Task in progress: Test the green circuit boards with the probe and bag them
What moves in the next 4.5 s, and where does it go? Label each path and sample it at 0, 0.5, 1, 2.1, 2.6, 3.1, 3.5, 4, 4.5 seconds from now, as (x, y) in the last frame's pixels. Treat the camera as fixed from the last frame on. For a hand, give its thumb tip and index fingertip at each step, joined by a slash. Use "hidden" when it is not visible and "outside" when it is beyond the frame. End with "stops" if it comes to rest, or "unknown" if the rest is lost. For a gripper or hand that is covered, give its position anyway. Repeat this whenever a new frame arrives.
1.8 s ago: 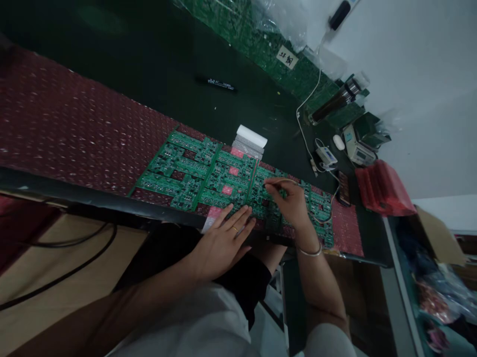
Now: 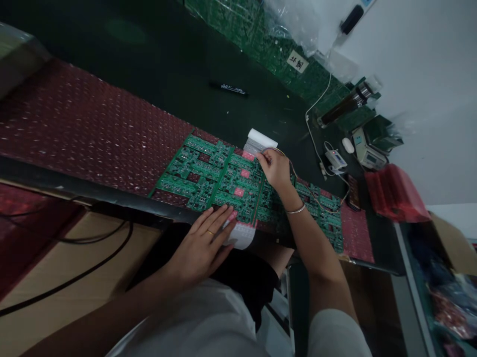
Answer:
test probe with thin multicolored wire: (263, 151) (257, 189) (252, 191) (252, 189) (240, 178) (240, 177) (240, 177) (239, 179) (226, 134)
right hand: (256, 154)/(262, 162) (250, 190)/(254, 195) (244, 195)/(247, 198) (245, 192)/(248, 196) (236, 183)/(230, 183) (234, 184)/(233, 182) (234, 184)/(233, 180) (234, 183)/(230, 182) (217, 133)/(226, 145)

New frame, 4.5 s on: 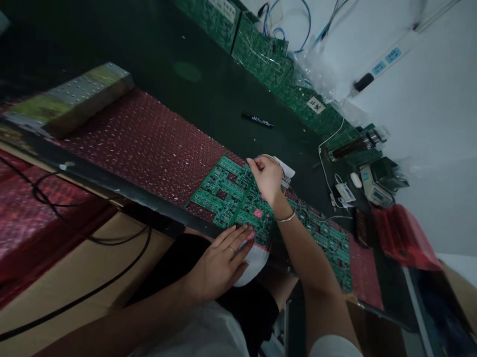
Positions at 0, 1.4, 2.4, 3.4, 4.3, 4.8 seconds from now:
test probe with thin multicolored wire: (256, 159) (251, 160) (252, 159) (237, 191) (233, 193) (232, 192)
right hand: (248, 157)/(253, 168) (245, 161)/(250, 170) (245, 159)/(251, 168) (231, 191)/(239, 199) (226, 195)/(233, 202) (226, 195)/(233, 201)

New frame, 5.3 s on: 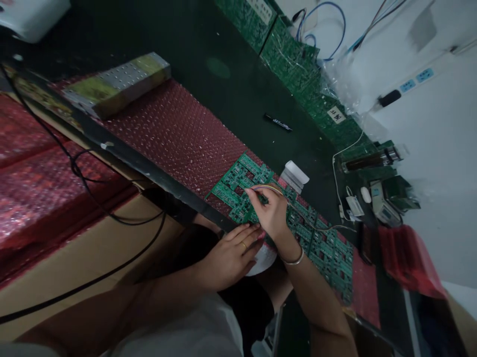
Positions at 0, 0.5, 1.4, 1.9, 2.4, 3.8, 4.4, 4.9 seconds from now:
test probe with thin multicolored wire: (253, 187) (245, 176) (242, 174) (239, 156) (284, 140) stops
long white label sheet: (265, 257) (265, 257) (265, 257) (265, 257) (254, 251) (256, 257) stops
left hand: (256, 258)/(265, 243) (256, 259)/(265, 242) (254, 257)/(266, 242) (258, 250)/(271, 238) (250, 257)/(241, 248) (260, 274)/(256, 263) (262, 272)/(256, 260) (266, 267)/(259, 257)
right hand: (248, 189)/(248, 194) (240, 180)/(235, 181) (237, 179)/(239, 181) (250, 160)/(249, 165) (304, 256)/(297, 260) (284, 275)/(280, 273) (280, 273)/(288, 255) (278, 271)/(288, 254)

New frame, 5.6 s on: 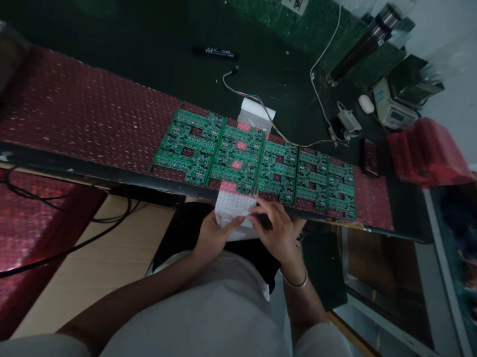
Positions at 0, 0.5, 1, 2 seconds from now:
left hand: (245, 217)/(239, 209) (245, 216)/(239, 208) (245, 217)/(238, 210) (242, 212)/(230, 202)
right hand: (251, 216)/(254, 196) (253, 215)/(251, 196) (254, 218)/(261, 197) (364, 214)/(389, 216)

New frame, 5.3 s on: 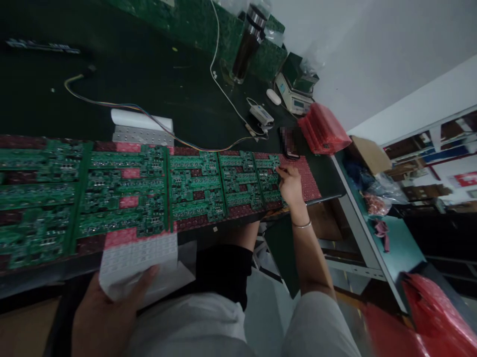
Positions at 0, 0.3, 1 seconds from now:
long white label sheet: hidden (148, 262) (140, 271)
right hand: (283, 177)/(274, 169) (243, 199)/(236, 189) (175, 272)/(178, 265)

